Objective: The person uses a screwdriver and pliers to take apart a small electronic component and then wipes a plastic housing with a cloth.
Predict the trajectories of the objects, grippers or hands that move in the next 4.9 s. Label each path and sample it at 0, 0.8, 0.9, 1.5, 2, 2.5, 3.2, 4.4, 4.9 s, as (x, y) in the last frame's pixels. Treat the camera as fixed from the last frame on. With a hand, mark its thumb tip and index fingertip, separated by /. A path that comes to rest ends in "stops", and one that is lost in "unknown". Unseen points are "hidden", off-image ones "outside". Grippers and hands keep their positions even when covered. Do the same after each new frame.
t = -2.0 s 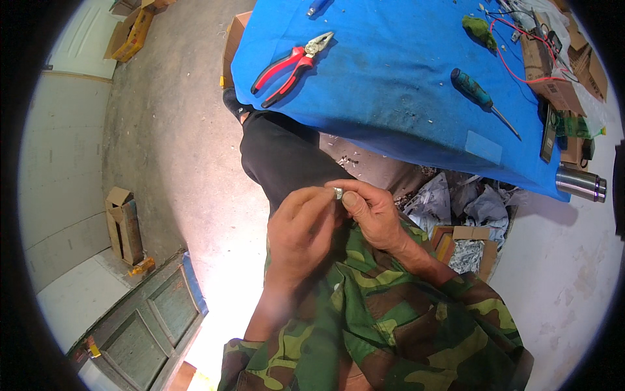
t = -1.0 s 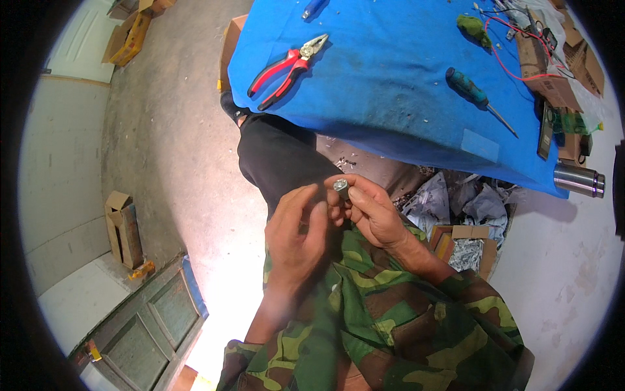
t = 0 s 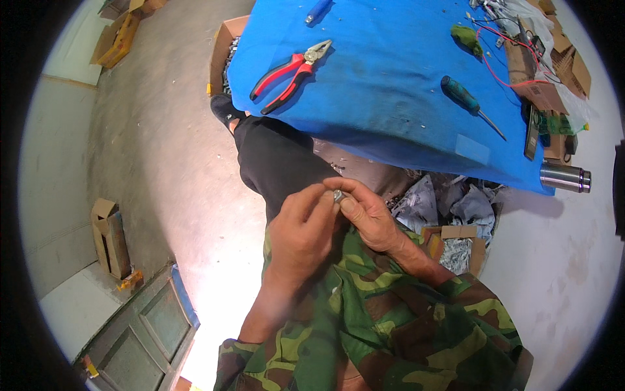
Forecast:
small silver metal cylinder: (338, 195) (388, 185) (389, 186) (381, 184) (387, 188) (380, 184) (366, 175) (213, 156) hidden
left hand: (330, 207)/(330, 192) (337, 196)/(335, 182) (344, 199)/(342, 185) (363, 203)/(360, 199) (353, 196)/(349, 196) (371, 191)/(365, 189) (360, 200)/(355, 183) (214, 160)/(218, 164) (214, 96)/(215, 93)
right hand: (342, 200)/(327, 181) (398, 181)/(382, 173) (399, 181)/(384, 173) (396, 177)/(384, 172) (395, 176)/(386, 175) (415, 206)/(410, 208) (351, 183)/(356, 177) (376, 118)/(377, 106) (367, 122)/(372, 111)

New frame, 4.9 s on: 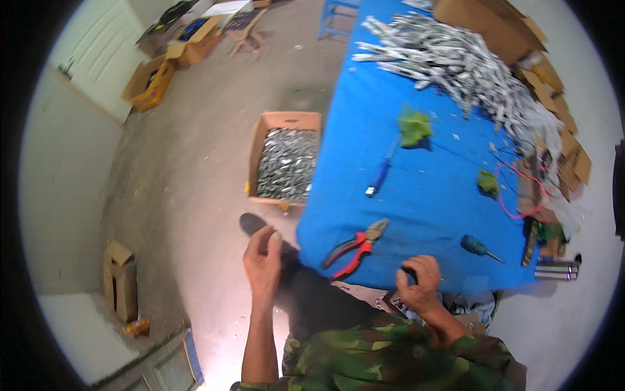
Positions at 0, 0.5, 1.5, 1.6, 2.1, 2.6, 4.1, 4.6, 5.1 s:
red-handled pliers: (358, 245) (363, 240) (337, 220) (338, 218) (339, 219) (340, 224) (330, 219) stops
long white plastic housing: hidden hidden (405, 72) (405, 72) (405, 72) (396, 71) (427, 253) stops
left hand: (276, 236)/(274, 229) (355, 257)/(349, 235) (331, 238)/(324, 220) (331, 235)/(324, 217) (335, 241)/(326, 220) (337, 247)/(327, 226) (335, 234)/(322, 217) (389, 187)/(387, 170) (407, 136)/(414, 120)
right hand: (401, 272)/(406, 266) (395, 269)/(400, 264) (395, 273)/(397, 267) (397, 274)/(399, 265) (433, 154)/(431, 148) (413, 82)/(411, 76) (430, 272)/(422, 258) (432, 273)/(418, 258) (438, 277)/(416, 256)

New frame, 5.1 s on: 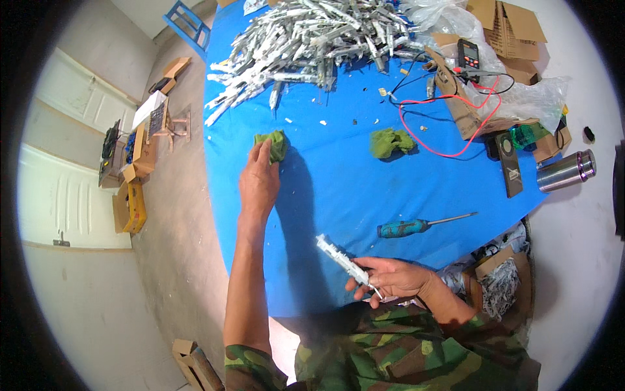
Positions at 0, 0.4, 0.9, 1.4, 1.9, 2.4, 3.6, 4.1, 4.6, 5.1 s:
long white plastic housing: (344, 260) (342, 262) (335, 257) (329, 270) (339, 276) (332, 268) (337, 275) stops
green cloth: (272, 146) (285, 167) (361, 270) (358, 272) (300, 255) (361, 277) (343, 271) (309, 268) (340, 267) (308, 269)
left hand: (274, 162)/(269, 144) (282, 178)/(277, 168) (364, 285)/(361, 274) (363, 285)/(360, 275) (303, 267)/(295, 261) (371, 297)/(369, 285) (345, 285)/(339, 274) (312, 283)/(305, 274) (340, 286)/(334, 273) (311, 285)/(303, 273)
right hand: (370, 280)/(347, 264) (370, 279)/(347, 265) (366, 274)/(351, 266) (368, 276)/(359, 277) (368, 279)/(346, 268) (373, 267)/(359, 265) (371, 277)/(354, 270) (371, 279)/(352, 269) (370, 282)/(354, 275) (371, 286)/(351, 270)

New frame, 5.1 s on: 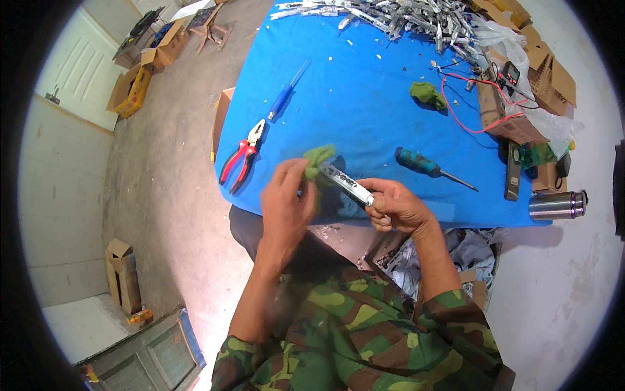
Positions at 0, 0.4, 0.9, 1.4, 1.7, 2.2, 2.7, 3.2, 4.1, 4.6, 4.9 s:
long white plastic housing: (345, 182) (337, 176) (345, 185) (330, 182) (336, 188) (327, 178) (331, 186) (325, 177) (323, 159) (339, 174) (340, 170)
green cloth: (316, 159) (356, 183) (322, 162) (346, 187) (333, 172) (352, 193) (335, 177) (349, 195) (347, 172) (337, 166) (332, 160)
left hand: (309, 181)/(308, 162) (345, 206)/(353, 184) (309, 182)/(311, 167) (332, 212)/(344, 191) (317, 195)/(325, 174) (339, 224)/(353, 201) (315, 202)/(325, 178) (341, 225)/(352, 203) (358, 196)/(358, 178) (337, 185)/(336, 167) (331, 176)/(328, 161)
right hand: (374, 203)/(352, 187) (371, 204)/(355, 192) (368, 206)/(350, 192) (356, 219)/(353, 215) (354, 215)/(348, 211) (363, 213)/(355, 212) (360, 212)/(349, 202) (363, 211)/(357, 210) (373, 193)/(368, 193) (367, 195)/(359, 192) (367, 190)/(358, 188)

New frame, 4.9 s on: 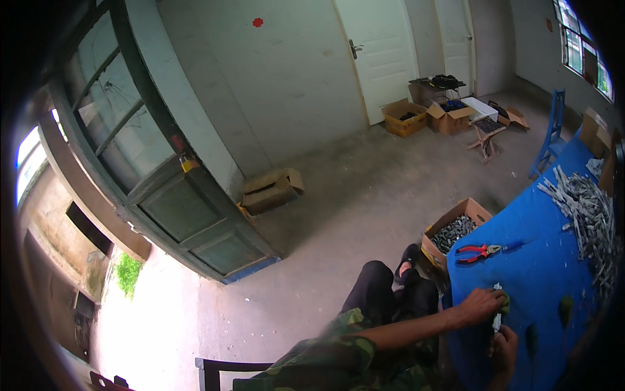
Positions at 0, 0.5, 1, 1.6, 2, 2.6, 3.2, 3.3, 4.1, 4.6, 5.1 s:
long white plastic housing: (498, 311) (491, 294) (492, 308) (493, 305) (492, 309) (491, 310) (488, 296) (488, 294) (494, 293) (500, 310) (494, 286)
green cloth: (502, 301) (501, 315) (496, 287) (493, 301) (490, 292) (490, 298) (499, 312) (498, 311) (501, 311) (499, 298) (504, 308)
left hand: (492, 309)/(500, 300) (490, 333)/(502, 324) (476, 294)/(491, 284) (476, 318)/(498, 303) (471, 303)/(490, 290) (470, 314)/(490, 301) (486, 332)/(504, 322) (485, 329)/(503, 320) (485, 329)/(505, 318) (477, 305)/(500, 296) (482, 326)/(507, 314)
right hand: (496, 335)/(493, 330) (495, 331)/(494, 326) (498, 330)/(492, 321) (502, 328)/(494, 327) (504, 327)/(493, 320) (502, 329)/(492, 322) (506, 328)/(497, 325) (505, 329)/(497, 326) (511, 323)/(501, 320) (511, 323)/(499, 318) (513, 322)/(505, 319)

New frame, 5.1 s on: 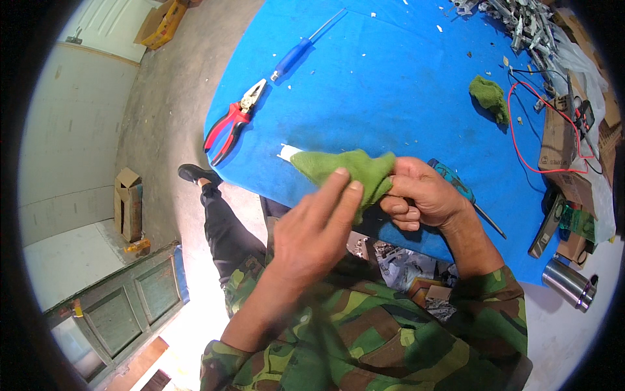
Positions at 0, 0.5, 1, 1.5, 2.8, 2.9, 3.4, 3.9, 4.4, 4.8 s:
long white plastic housing: (293, 154) (337, 172) (287, 146) (337, 166) (324, 160) (296, 147) (328, 158) (293, 151) (289, 150) (287, 153)
green cloth: (346, 171) (325, 153) (342, 165) (314, 149) (324, 160) (346, 169) (328, 153) (347, 165) (333, 170) (339, 171)
left hand: (329, 219)/(354, 184) (301, 188)/(322, 153) (322, 208)/(345, 175) (293, 185)/(312, 151) (311, 196)/(327, 165) (338, 213)/(362, 184) (295, 184)/(317, 154) (330, 207)/(352, 174) (297, 190)/(316, 158) (336, 203)/(345, 176)
right hand: (383, 184)/(363, 187) (377, 192)/(354, 188) (382, 188)/(375, 207) (382, 186)/(358, 189) (372, 180)/(354, 183) (375, 177)/(359, 186) (376, 175)/(360, 188) (368, 183)/(365, 206) (360, 176)/(349, 195) (355, 185)/(342, 181)

